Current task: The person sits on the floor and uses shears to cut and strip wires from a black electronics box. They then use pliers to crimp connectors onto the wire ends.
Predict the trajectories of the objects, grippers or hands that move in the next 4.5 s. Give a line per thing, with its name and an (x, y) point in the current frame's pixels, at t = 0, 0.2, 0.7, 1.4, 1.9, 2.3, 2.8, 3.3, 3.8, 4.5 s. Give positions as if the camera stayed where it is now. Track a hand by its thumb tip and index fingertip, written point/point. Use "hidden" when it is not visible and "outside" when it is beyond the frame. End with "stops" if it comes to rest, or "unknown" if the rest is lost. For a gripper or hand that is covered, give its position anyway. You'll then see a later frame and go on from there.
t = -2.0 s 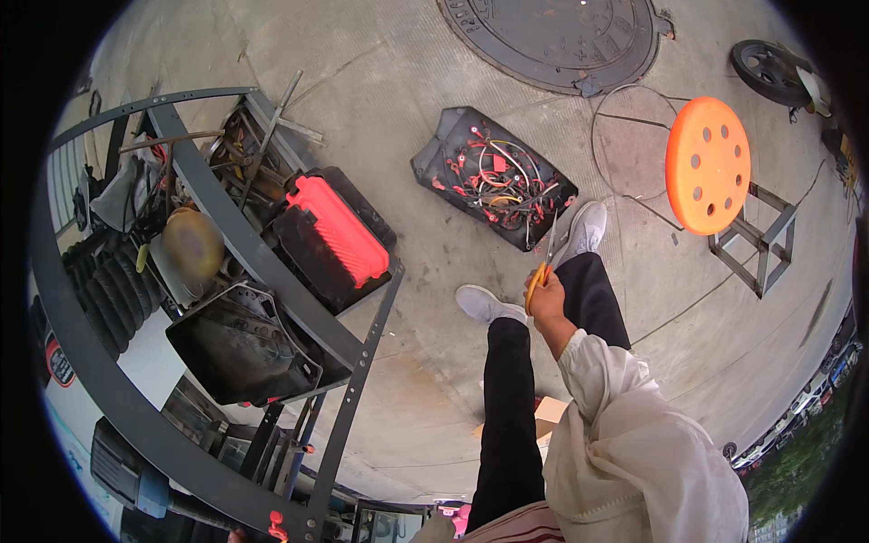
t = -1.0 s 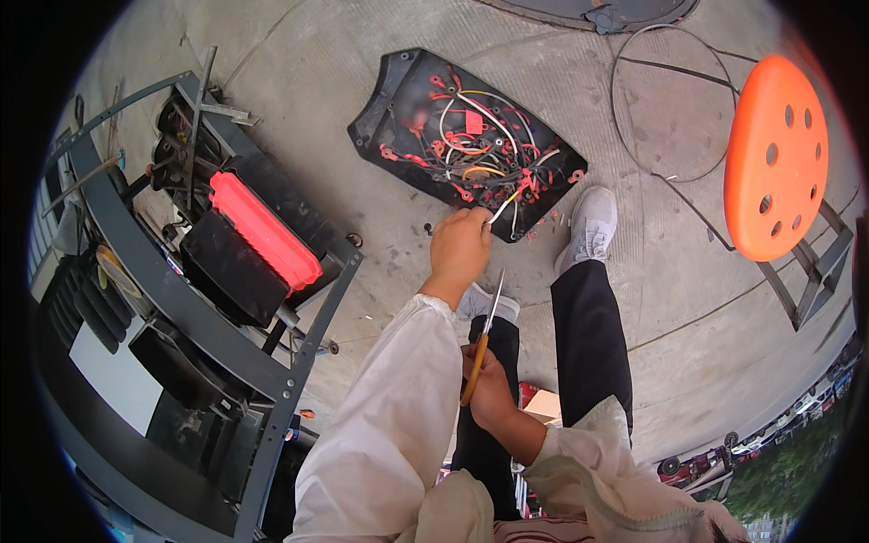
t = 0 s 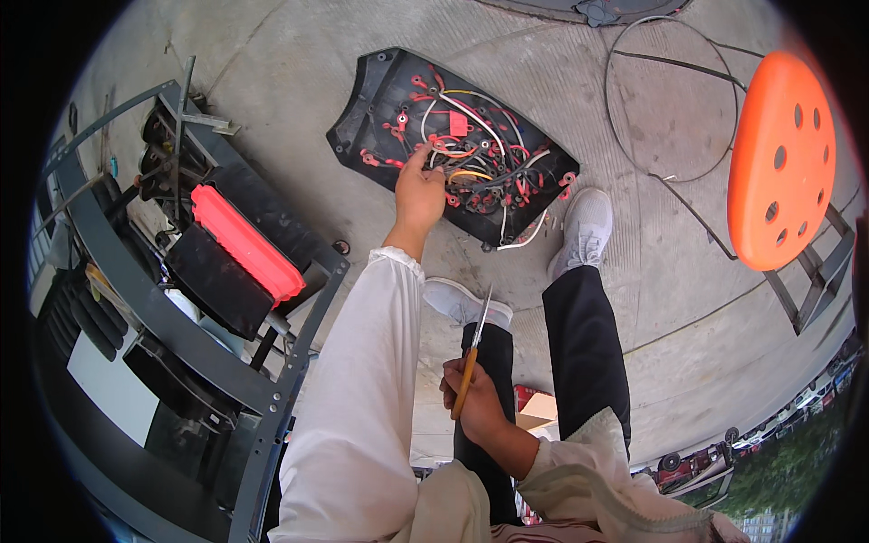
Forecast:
long black wire with ring terminals: hidden hidden (445, 160) (405, 178) (405, 151) (482, 183) (469, 163) (455, 169) (460, 173) (471, 150)
left hand: (444, 170)/(432, 146) (431, 138)/(421, 122) (429, 147)/(430, 136) (401, 169)/(400, 158) (402, 150)/(401, 134) (467, 201)/(469, 185) (459, 192)/(466, 201) (445, 199)/(454, 209) (476, 204)/(487, 202) (391, 143)/(387, 142)

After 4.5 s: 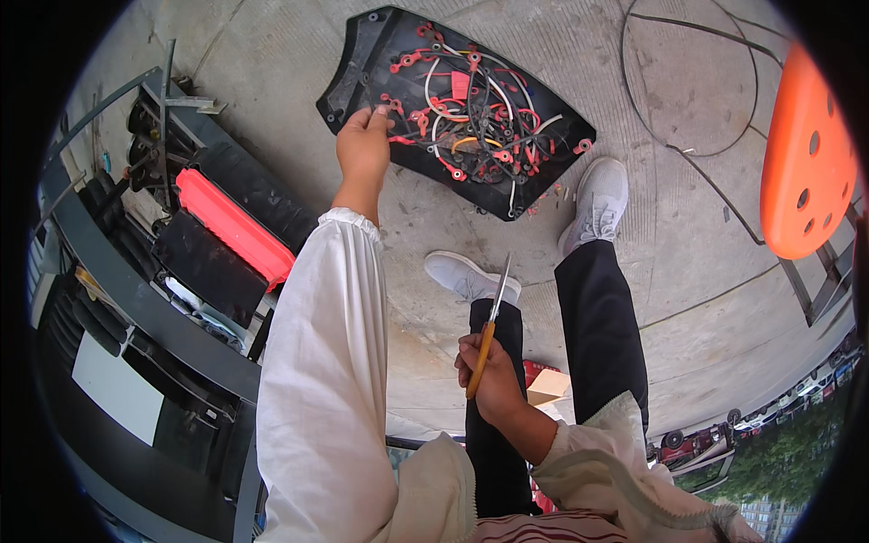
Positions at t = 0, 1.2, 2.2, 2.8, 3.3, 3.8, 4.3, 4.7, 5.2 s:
long black wire with ring terminals: (474, 115) (496, 107) (427, 130) (387, 117) stops
thin black wire with red terminal: hidden hidden hidden (497, 154) (454, 149) (454, 148) (412, 159) (422, 164) (411, 183)
left hand: (385, 110)/(381, 110) (513, 188)/(503, 180) (425, 151)/(428, 145) (490, 172)/(487, 160) (453, 174)/(458, 171) (457, 166)/(464, 160) (433, 179)/(440, 177) (432, 186)/(439, 184) (434, 204)/(432, 201)

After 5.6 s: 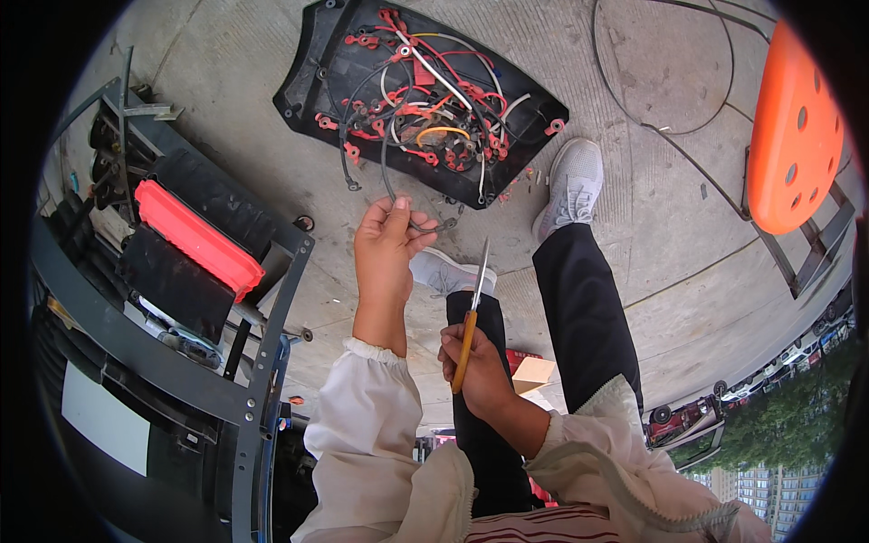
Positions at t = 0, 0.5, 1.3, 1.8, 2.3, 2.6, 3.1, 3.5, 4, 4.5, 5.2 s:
orange-handled shears: (471, 314) (526, 271) (545, 269) (529, 261) (518, 262) (519, 262) (521, 257) (523, 256) (522, 255) (505, 263) (529, 259)
black plastic tray of wires: (420, 100) (420, 100) (420, 100) (420, 100) (420, 100) (420, 100) (420, 100) (420, 100) (420, 100) (420, 100) (401, 103)
thin black wire with red terminal: (387, 183) (432, 287) (468, 340) (391, 260) (373, 237) (370, 235) (368, 227) (381, 212) (399, 214) (475, 230) (480, 230)
left hand: (401, 201)/(409, 204) (416, 298)/(423, 320) (446, 365)/(463, 371) (389, 284)/(404, 281) (383, 257)/(394, 246) (382, 256)/(391, 243) (384, 251)/(394, 238) (393, 238)/(404, 225) (405, 238)/(418, 231) (466, 234)/(475, 231) (384, 132)/(396, 116)
right hand: (447, 334)/(447, 335) (486, 284)/(501, 258) (528, 263)/(518, 269) (500, 276)/(489, 275) (487, 288)/(485, 297) (486, 290)/(486, 297) (489, 288)/(489, 297) (490, 286)/(490, 294) (484, 285)/(483, 281) (470, 295)/(468, 282) (494, 285)/(490, 283)

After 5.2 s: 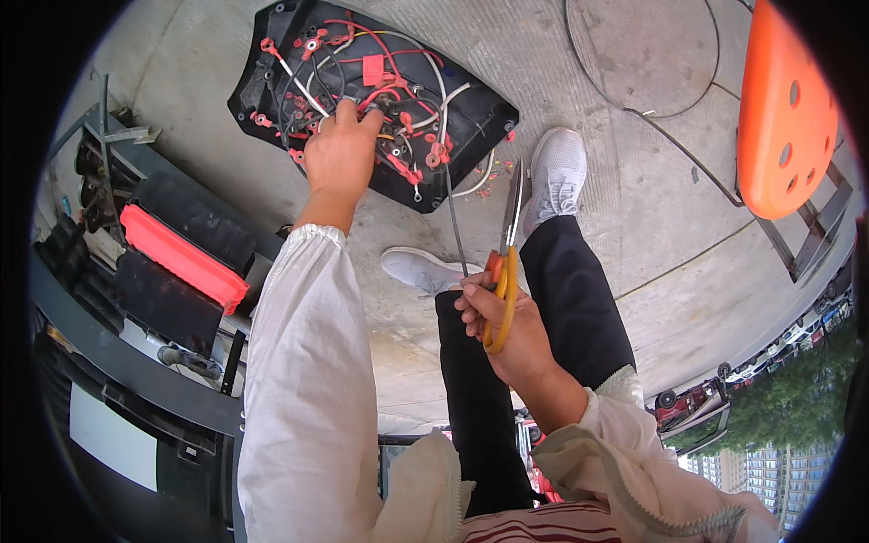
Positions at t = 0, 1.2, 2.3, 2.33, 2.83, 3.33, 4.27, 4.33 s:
orange-handled shears: (508, 258) (513, 261) (508, 260) (508, 260) (507, 258) (505, 258) (477, 265) (473, 270)
black plastic tray of wires: (373, 105) (341, 102) (376, 128) stops
thin black wire with red terminal: (456, 231) (465, 232) (458, 235) (458, 235) (456, 235) (455, 235) (446, 207) hidden
thick black wire with red and grey terminals: hidden (415, 140) (416, 204) (418, 203) (436, 207) (439, 204) (414, 211) (410, 213)
left hand: (358, 136)/(369, 119) (425, 177)/(426, 175) (383, 224)/(396, 215) (386, 225)/(399, 216) (399, 222)/(413, 213) (406, 218)/(418, 211) (375, 221)/(376, 210) (370, 220)/(371, 208)
right hand: (473, 287)/(469, 285) (477, 285)/(476, 287) (476, 285)/(473, 289) (476, 285)/(472, 289) (474, 285)/(471, 288) (472, 285)/(470, 287) (448, 302)/(445, 294) (445, 303)/(447, 299)

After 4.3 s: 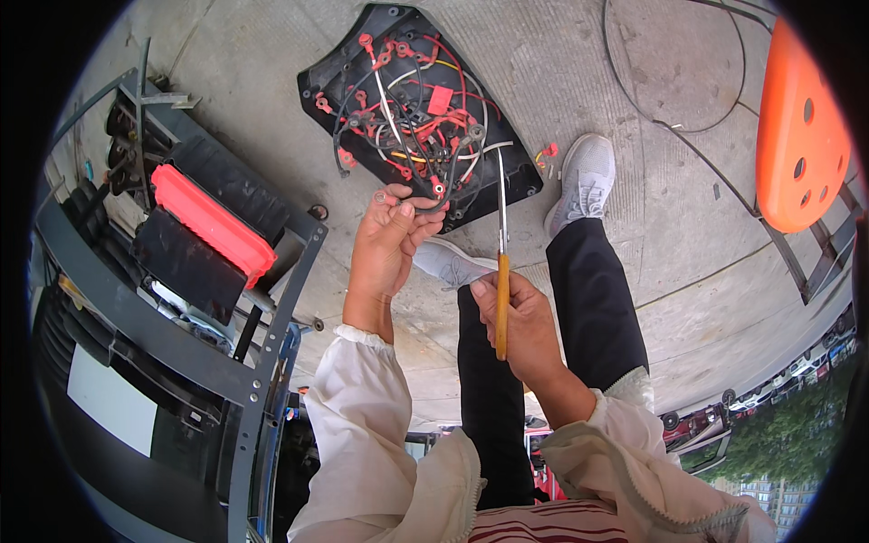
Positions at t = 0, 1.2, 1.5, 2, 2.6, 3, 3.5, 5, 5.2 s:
orange-handled shears: (504, 258) (484, 271) (482, 273) (487, 276) (481, 281) (443, 303) (419, 525) outside (369, 541)
thick black wire with red and grey terminals: (447, 198) (455, 211) (453, 212) (458, 227) (454, 234) (411, 260) (348, 513) outside outside
left hand: (407, 202)/(409, 191) (437, 210)/(441, 190) (440, 211)/(437, 195) (450, 224)/(447, 213) (445, 235)/(438, 224) (406, 267)/(397, 257) (336, 519)/(332, 506) outside outside
right hand: (474, 287)/(475, 285) (464, 294)/(468, 311) (465, 294)/(464, 309) (473, 290)/(465, 300) (460, 301)/(460, 297) (417, 337)/(436, 307) outside/(403, 496) outside outside/(377, 541)

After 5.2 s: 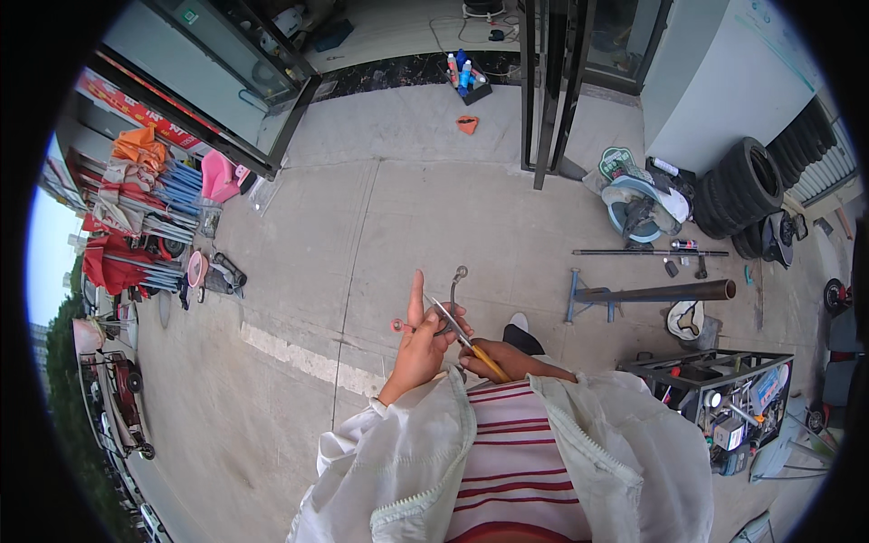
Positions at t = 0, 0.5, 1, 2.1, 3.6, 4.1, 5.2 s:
orange-handled shears: (472, 346) (378, 160) (358, 55) outside outside outside outside
thick black wire with red and grey terminals: (447, 326) (355, 140) (348, 42) outside hidden outside outside
left hand: (438, 314)/(420, 276) (348, 136)/(342, 125) (340, 39)/(336, 39) outside outside outside (471, 3)/(472, 7)
right hand: (464, 364)/(466, 362) (370, 161)/(383, 169) (350, 55)/(358, 62) outside outside outside outside

